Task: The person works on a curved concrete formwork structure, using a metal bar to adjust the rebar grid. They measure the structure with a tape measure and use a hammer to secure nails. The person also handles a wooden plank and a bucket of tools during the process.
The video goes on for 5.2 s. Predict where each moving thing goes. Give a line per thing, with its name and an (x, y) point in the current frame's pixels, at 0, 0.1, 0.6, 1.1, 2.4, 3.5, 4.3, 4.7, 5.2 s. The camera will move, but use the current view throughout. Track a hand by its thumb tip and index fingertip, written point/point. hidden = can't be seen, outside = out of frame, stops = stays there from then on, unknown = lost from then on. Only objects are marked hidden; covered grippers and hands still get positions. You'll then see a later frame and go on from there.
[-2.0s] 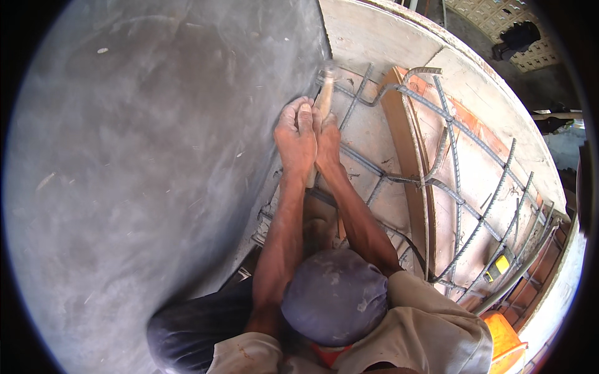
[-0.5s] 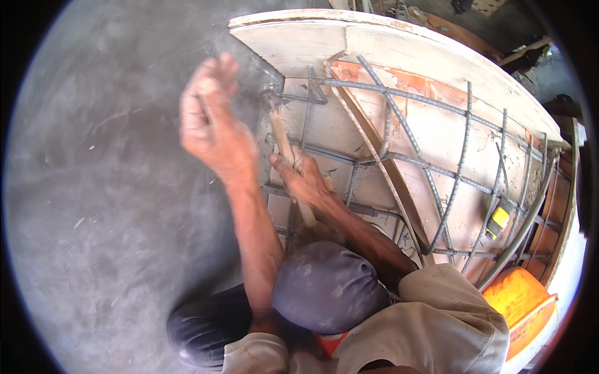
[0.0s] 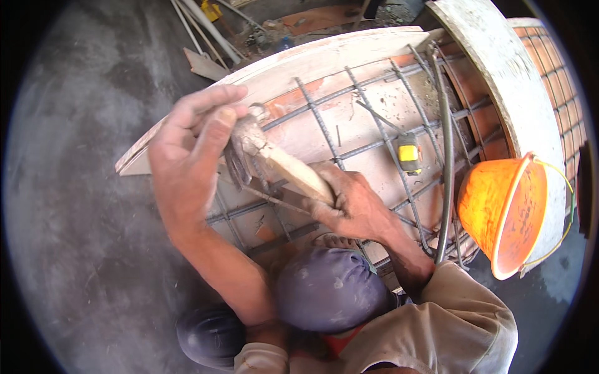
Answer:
wooden-handled claw hammer: (285, 165) (318, 147) (352, 154) (369, 172) stops
left hand: (222, 103)/(232, 89) (254, 101)/(249, 83) (294, 146)/(278, 121) (272, 142)/(282, 115) outside/(239, 368) outside outside/(274, 370) (303, 364)/(301, 357) (334, 362)/(327, 353)
right hand: (311, 207)/(309, 174) (340, 191)/(346, 160) (362, 195)/(370, 153) (399, 258)/(401, 225) (427, 362)/(430, 351) outside outside (425, 357)/(428, 349) (496, 285)/(493, 280)

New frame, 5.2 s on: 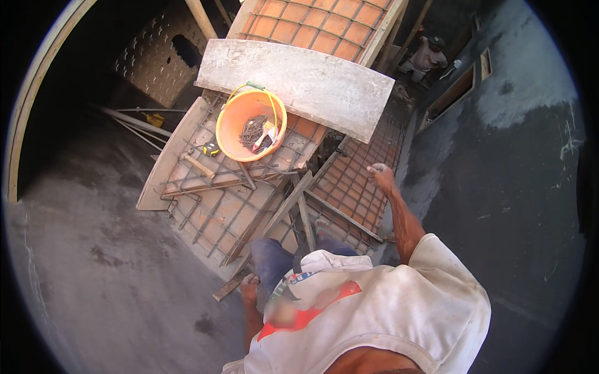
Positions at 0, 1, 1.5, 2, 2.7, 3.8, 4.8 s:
grey formwork board: (298, 82) (293, 37) (206, 28) (273, 102) (236, 194) (226, 194) (225, 196)
left hand: (256, 277)/(255, 274) (273, 308)/(273, 308) (209, 177)/(211, 170) (209, 170)/(228, 151) (224, 203)/(232, 196) (197, 208)/(203, 201) (208, 192)/(200, 198)
right hand: (369, 167)/(373, 167) (358, 11)/(360, 12) outside (430, 85)/(434, 74) (332, 193)/(331, 190) (301, 190)/(301, 188) (300, 187)/(298, 184)

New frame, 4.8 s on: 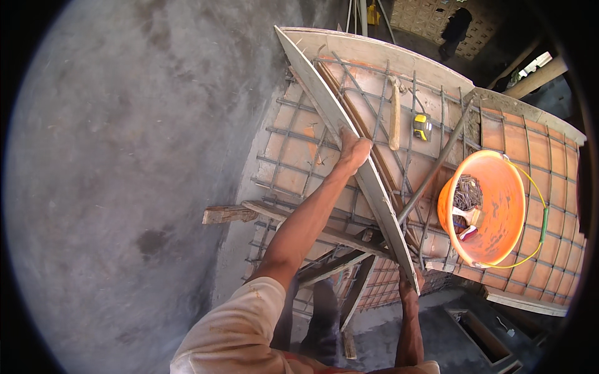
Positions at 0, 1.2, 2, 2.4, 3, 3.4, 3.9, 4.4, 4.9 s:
grey formwork board: (356, 154) (357, 162) (361, 162) (359, 164) (361, 167) (357, 170) (364, 151) (367, 142) (366, 137)
left hand: (367, 144)/(347, 128) (362, 150)/(343, 130) (369, 144)/(346, 125) (363, 141)/(342, 125) (363, 140)/(341, 127) (366, 127)/(339, 127) (351, 164)/(347, 169) (359, 163)/(359, 167) (359, 164)/(360, 166)
right hand: (403, 269)/(406, 264) (390, 280)/(394, 275) (396, 275)/(399, 270) (397, 274)/(400, 268) (394, 284)/(407, 271) (387, 287)/(414, 263) (406, 267)/(411, 266) (411, 271)/(417, 267) (410, 270)/(416, 267)

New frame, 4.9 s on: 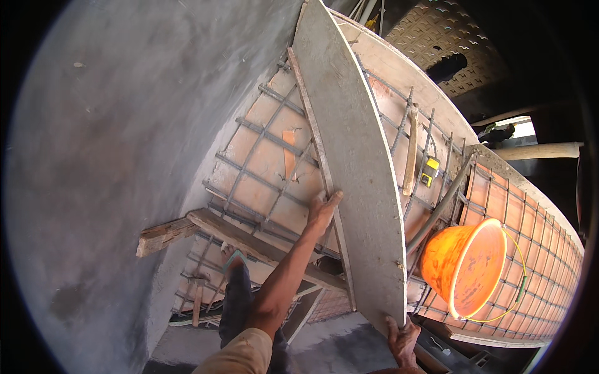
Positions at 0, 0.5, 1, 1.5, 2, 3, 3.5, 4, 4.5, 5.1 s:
grey formwork board: (360, 164) (355, 161) (361, 163) (359, 167) (356, 169) (386, 239) (340, 248) (320, 246) (321, 246) (324, 213)
left hand: (341, 191)/(336, 192) (340, 193)/(336, 193) (339, 192)/(334, 194) (341, 194)/(334, 194) (340, 194)/(332, 194) (338, 273)/(322, 261) (331, 237)/(326, 235) (318, 221)/(320, 223) (321, 217)/(324, 219) (331, 232)/(331, 230)
right hand: (389, 319)/(393, 315) (386, 321)/(391, 318) (389, 320)/(393, 319) (391, 320)/(395, 317) (392, 322)/(395, 318) (383, 321)/(395, 309) (347, 331)/(365, 327) (357, 303)/(345, 297) (352, 305)/(350, 299) (423, 332)/(428, 322)

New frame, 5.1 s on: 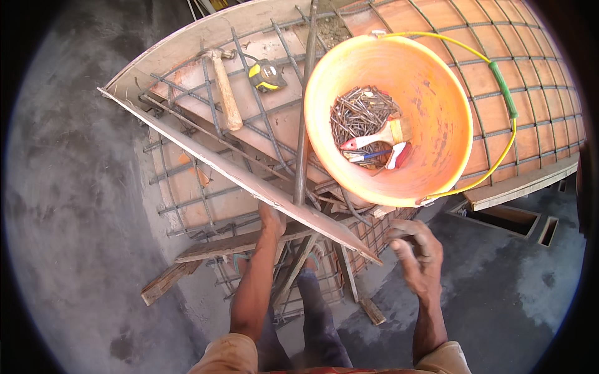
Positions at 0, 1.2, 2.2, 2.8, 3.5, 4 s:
grey formwork board: (248, 182) (245, 173) (255, 206) (260, 211) (262, 197) (250, 183)
metal pipe bar: (304, 108) (289, 109) (265, 144) stops
left hand: (264, 192)/(271, 187) (269, 185)/(280, 181) (273, 189)/(284, 185) (266, 190)/(279, 186) (273, 183)/(289, 178) (273, 181)/(289, 173)
right hand: (389, 241)/(393, 223) (327, 190)/(334, 170) (384, 245)/(388, 237) (343, 239)/(346, 233) (382, 255)/(383, 249) (475, 178)/(457, 162)

